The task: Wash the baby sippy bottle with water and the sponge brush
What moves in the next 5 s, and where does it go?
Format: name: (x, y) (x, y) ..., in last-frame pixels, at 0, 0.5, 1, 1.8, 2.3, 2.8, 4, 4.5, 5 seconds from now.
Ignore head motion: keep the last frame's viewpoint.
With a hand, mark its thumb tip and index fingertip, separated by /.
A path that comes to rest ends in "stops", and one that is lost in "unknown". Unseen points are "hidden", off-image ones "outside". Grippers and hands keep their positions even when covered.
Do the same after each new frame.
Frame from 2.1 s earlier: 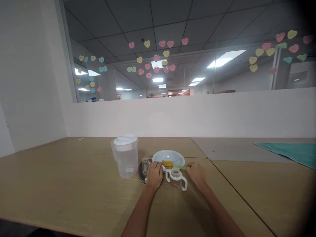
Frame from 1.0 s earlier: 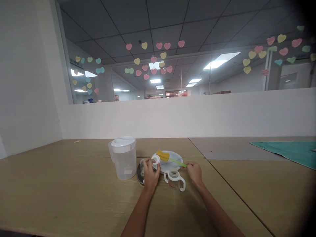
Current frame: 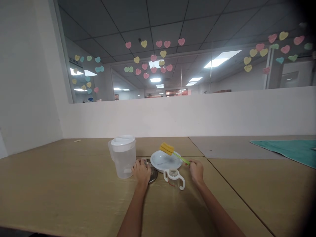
yellow sponge brush with green handle: (174, 152) (176, 150) (179, 154) (170, 161) (194, 150) hidden (182, 156) stops
clear baby bottle with white handles: (173, 178) (182, 182) (157, 162) (150, 160) (156, 163) (178, 181) (174, 178) stops
silicone nipple with weighted straw: (148, 170) (148, 170) (148, 170) (148, 170) (148, 170) (148, 170) (148, 170) (150, 163) (152, 157)
left hand: (146, 164)/(145, 161) (187, 189)/(181, 176) (162, 164)/(154, 156) (154, 164)/(157, 157) (161, 165)/(148, 156) (183, 189)/(177, 169) (144, 166)/(146, 164) (150, 169)/(151, 170) (148, 158)/(149, 155)

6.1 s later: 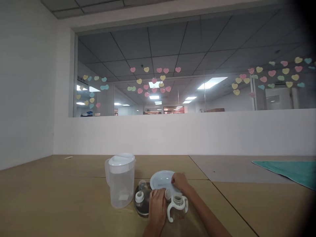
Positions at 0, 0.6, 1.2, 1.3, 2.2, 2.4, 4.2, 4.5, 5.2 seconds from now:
silicone nipple with weighted straw: (167, 194) (161, 185) (162, 187) (162, 187) (161, 187) (161, 188) hidden (165, 175) (166, 185)
thin wire straw brush: (165, 184) (162, 179) (155, 167) (155, 167) (151, 169) hidden hidden hidden hidden
left hand: (163, 194)/(168, 190) (161, 188)/(163, 186) (161, 189)/(164, 188) stops
right hand: (176, 182)/(172, 183) (171, 161)/(166, 160) (163, 160)/(168, 176) (161, 162)/(166, 178) (158, 166)/(162, 179) (156, 175)/(160, 187) (152, 177)/(162, 183) (164, 160)/(166, 174) (160, 169)/(165, 182)

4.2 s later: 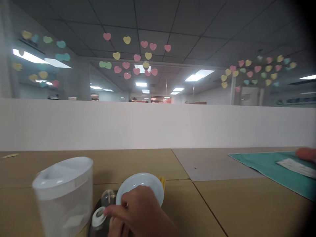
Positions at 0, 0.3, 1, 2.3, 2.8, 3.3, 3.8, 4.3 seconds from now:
silicone nipple with weighted straw: hidden (135, 198) (136, 210) hidden (138, 201) (133, 205) (131, 210) (137, 189)
thin wire straw brush: hidden hidden hidden hidden (135, 207) (143, 203) (144, 200) hidden
right hand: (105, 217)/(125, 218) (128, 185)/(132, 203) (123, 194)/(130, 215) (124, 200)/(132, 214) (136, 192)/(143, 211) (157, 179)/(167, 208) (149, 194)/(149, 193) (134, 194)/(136, 187)

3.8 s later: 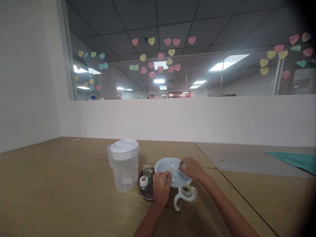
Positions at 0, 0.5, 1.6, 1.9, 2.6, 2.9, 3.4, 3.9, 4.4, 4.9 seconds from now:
white bottle collar ring: (144, 181) (144, 181) hidden hidden (159, 169) (165, 170) (175, 172) (172, 167) (171, 163) (182, 159)
silicone nipple with weighted straw: (168, 175) (172, 161) (178, 159) (178, 161) (180, 178) (180, 172) (172, 171) (171, 171) (171, 166) (180, 157)
thin wire straw brush: (177, 170) hidden (171, 175) stops
left hand: (169, 174)/(172, 175) (166, 172)/(169, 169) (149, 179)/(151, 167) (147, 174)/(149, 164) (156, 170)/(158, 164) (161, 173)/(164, 167) (169, 177)/(170, 171) (168, 177)/(171, 176) (169, 173)/(172, 173) (167, 180)/(172, 177)
right hand: (181, 167)/(181, 167) (171, 163)/(171, 160) (180, 162)/(175, 153) (182, 168)/(173, 160) (184, 184)/(179, 180) (177, 191)/(174, 173) (177, 177)/(168, 169) (179, 169)/(166, 163) (177, 162)/(167, 157) (187, 161)/(181, 155)

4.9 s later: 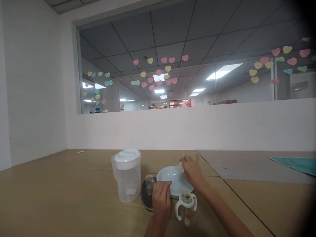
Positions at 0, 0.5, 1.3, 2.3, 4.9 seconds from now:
white bottle collar ring: (182, 167) (187, 169) (190, 186) (185, 194) (184, 193)
silicone nipple with weighted straw: (180, 165) (186, 166) (188, 178) (184, 187) (183, 185)
left hand: (168, 187)/(173, 184) (188, 202)/(188, 195) (189, 200)/(184, 190) (192, 201)/(181, 186) (189, 200)/(183, 186)
right hand: (187, 169)/(181, 163) (184, 174)/(182, 168) (193, 189)/(183, 174) (190, 194)/(181, 189) unknown

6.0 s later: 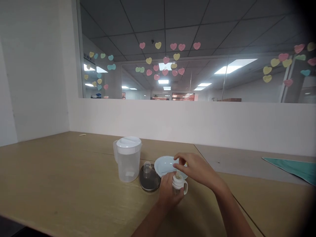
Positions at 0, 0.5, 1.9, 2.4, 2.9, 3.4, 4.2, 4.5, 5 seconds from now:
clear dome bottle cap: (147, 167) (147, 167) (147, 167) (147, 167) (147, 167) (148, 166) (150, 167) (161, 169) (174, 164)
left hand: (182, 187)/(179, 174) (182, 188)/(174, 169) (183, 189)/(173, 166) (158, 170)/(158, 162) (153, 179)/(153, 165) (155, 177)/(153, 167) (153, 164)/(145, 159) (162, 173)/(157, 165) (171, 180)/(164, 165)
right hand: (177, 162)/(175, 161) (181, 170)/(179, 172) (175, 177)/(176, 172) (173, 180)/(177, 174) (173, 181)/(177, 175) (173, 181)/(177, 175) (170, 174)/(175, 165) (167, 173)/(159, 161) (178, 170)/(172, 159)

